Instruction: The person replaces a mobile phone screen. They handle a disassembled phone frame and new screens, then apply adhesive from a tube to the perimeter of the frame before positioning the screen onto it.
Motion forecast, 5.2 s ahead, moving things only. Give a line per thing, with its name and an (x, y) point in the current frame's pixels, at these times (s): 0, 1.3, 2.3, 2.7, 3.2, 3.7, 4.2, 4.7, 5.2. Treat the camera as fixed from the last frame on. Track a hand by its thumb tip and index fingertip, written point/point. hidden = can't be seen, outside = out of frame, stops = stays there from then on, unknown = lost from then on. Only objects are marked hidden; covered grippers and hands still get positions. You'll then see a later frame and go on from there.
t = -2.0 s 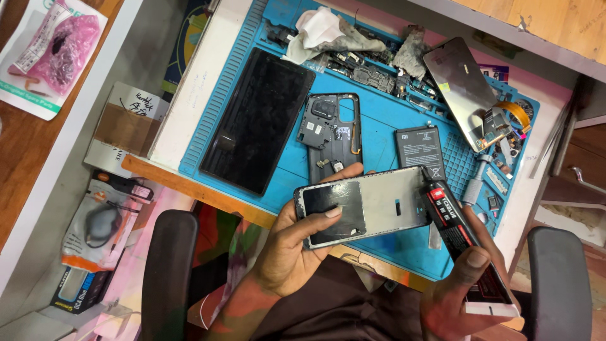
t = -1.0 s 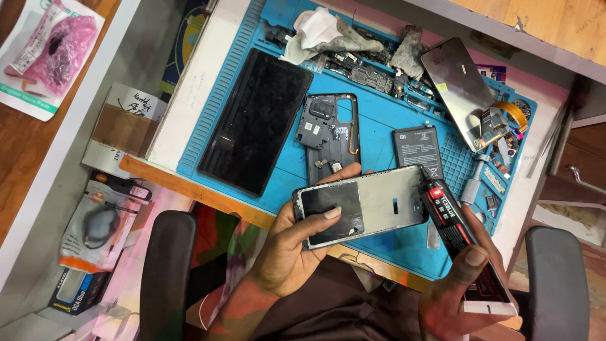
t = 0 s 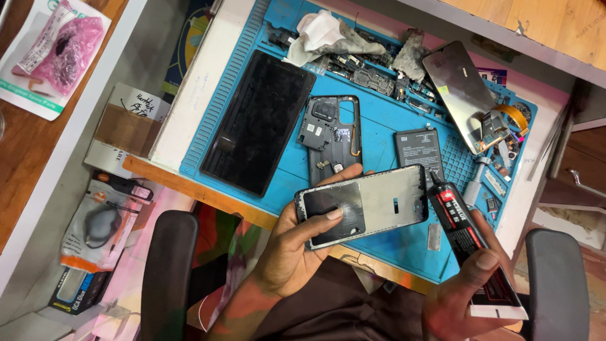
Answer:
phone frame with grey and black panel: (363, 207) (447, 235) (505, 284) (470, 271) (538, 282) (549, 319) (524, 291) (518, 252) (406, 245)
black and red adhesive tube: (472, 247) (529, 219) outside (558, 319) outside outside outside outside (473, 213)
small phone motherboard: hidden hidden hidden hidden (425, 230) (423, 243) (394, 217) (396, 219) hidden
left hand: (338, 215)/(356, 173) (382, 283)/(447, 243) (436, 235)/(487, 242) (396, 181)/(466, 219) (433, 245)/(459, 229) (429, 254)/(443, 223) (414, 222)/(412, 200) (410, 189)/(407, 183) (367, 172)/(455, 153)
right hand: (490, 252)/(486, 216) (571, 237)/(535, 217) outside/(562, 260) outside/(526, 281) outside outside outside/(598, 266) outside (535, 194)/(473, 196)

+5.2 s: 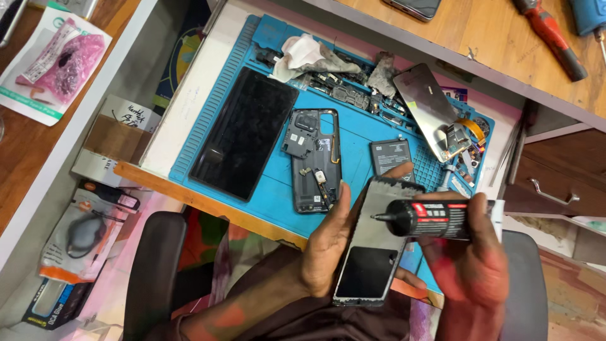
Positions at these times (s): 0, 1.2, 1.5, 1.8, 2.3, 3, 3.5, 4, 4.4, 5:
phone frame with grey and black panel: (376, 242) (355, 233) stops
black and red adhesive tube: (437, 219) (397, 243) (398, 243) (397, 243) (399, 244) (397, 244) (398, 244) (402, 244) (402, 244) (397, 243)
left hand: (342, 178)/(416, 163) (325, 175)/(384, 172) (325, 174)/(383, 173) (324, 174)/(383, 173) (323, 174)/(382, 172) (322, 175)/(381, 168) (321, 175)/(381, 168) (320, 175)/(380, 173) (318, 174)/(379, 172) (316, 173)/(379, 167)
right hand: (487, 201)/(436, 204) (417, 260)/(396, 214) (419, 261)/(401, 213) (415, 260)/(397, 214) (419, 262)/(401, 218) (414, 258)/(400, 217) (412, 260)/(401, 218) (419, 259)/(402, 220) (420, 253)/(402, 218) (413, 254)/(401, 217)

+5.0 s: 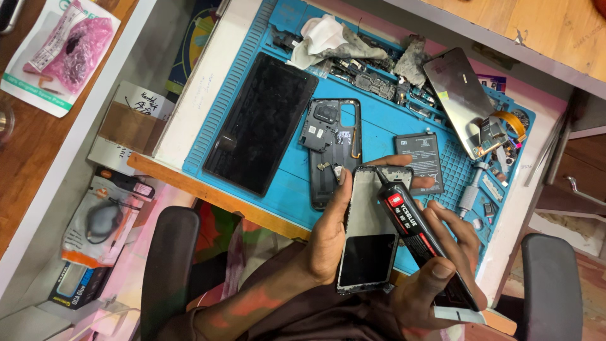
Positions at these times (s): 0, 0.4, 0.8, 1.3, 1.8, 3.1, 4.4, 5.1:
right hand: (445, 259)/(430, 215) (448, 259)/(431, 213) (445, 256)/(429, 217) (450, 256)/(430, 218) (454, 261)/(434, 215) (458, 262)/(432, 215) (454, 263)/(432, 222) (452, 259)/(430, 220)

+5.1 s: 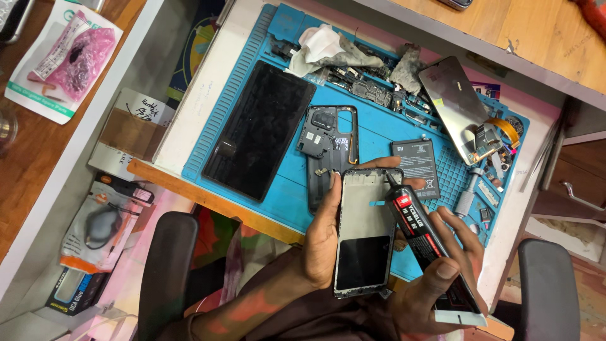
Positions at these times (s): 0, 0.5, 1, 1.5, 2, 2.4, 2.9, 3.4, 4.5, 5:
black and red adhesive tube: (430, 247) (437, 249) (429, 247) (440, 248) (437, 248) (438, 249) (440, 248) (445, 250) (442, 253) (447, 258)
right hand: (444, 259)/(423, 222) (465, 262)/(441, 218) (444, 265)/(427, 227) (464, 264)/(444, 223) (454, 257)/(438, 222) (455, 259)/(435, 222) (469, 262)/(445, 222) (474, 266)/(447, 223) (464, 273)/(444, 230) (477, 287)/(450, 235)

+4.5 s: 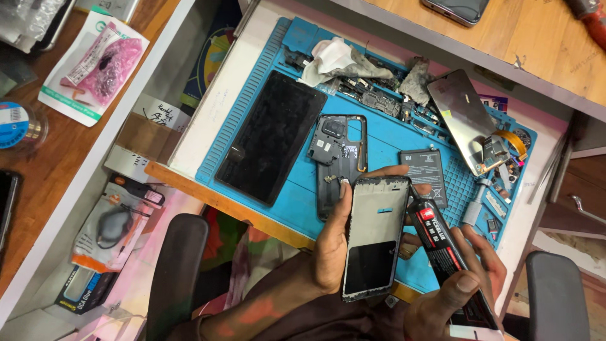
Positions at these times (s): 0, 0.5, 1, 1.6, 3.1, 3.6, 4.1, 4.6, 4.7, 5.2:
phone frame with grey and black panel: (375, 238) (377, 239) (379, 240) (412, 313) (387, 200) stops
black and red adhesive tube: (449, 260) (453, 265) (477, 280) (432, 214) (403, 267) (388, 262) (388, 260) (395, 256) stops
left hand: (338, 180)/(404, 174) (339, 183)/(407, 172) (341, 181)/(409, 168) outside (340, 170)/(392, 165) stops
right hand: (471, 279)/(451, 238) (483, 293)/(457, 243) (523, 315)/(502, 256) (446, 232)/(431, 209) (420, 280)/(399, 235) (397, 266)/(385, 227) (394, 268)/(384, 228) (405, 264)/(395, 225) stops

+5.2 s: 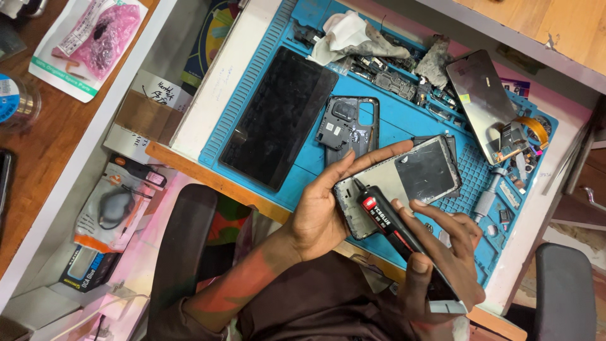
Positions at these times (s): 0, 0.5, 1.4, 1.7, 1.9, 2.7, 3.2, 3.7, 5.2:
black and red adhesive tube: (404, 242) (407, 242) (417, 240) (417, 240) (412, 240) (420, 239) (418, 238) (424, 237) (427, 236)
right hand: (416, 251)/(405, 211) (424, 250)/(409, 209) (433, 247)/(419, 209) (429, 250)/(415, 213) (425, 252)/(414, 211) (433, 249)/(420, 211) (435, 247)/(420, 210) (439, 248)/(424, 211) (444, 245)/(428, 206)

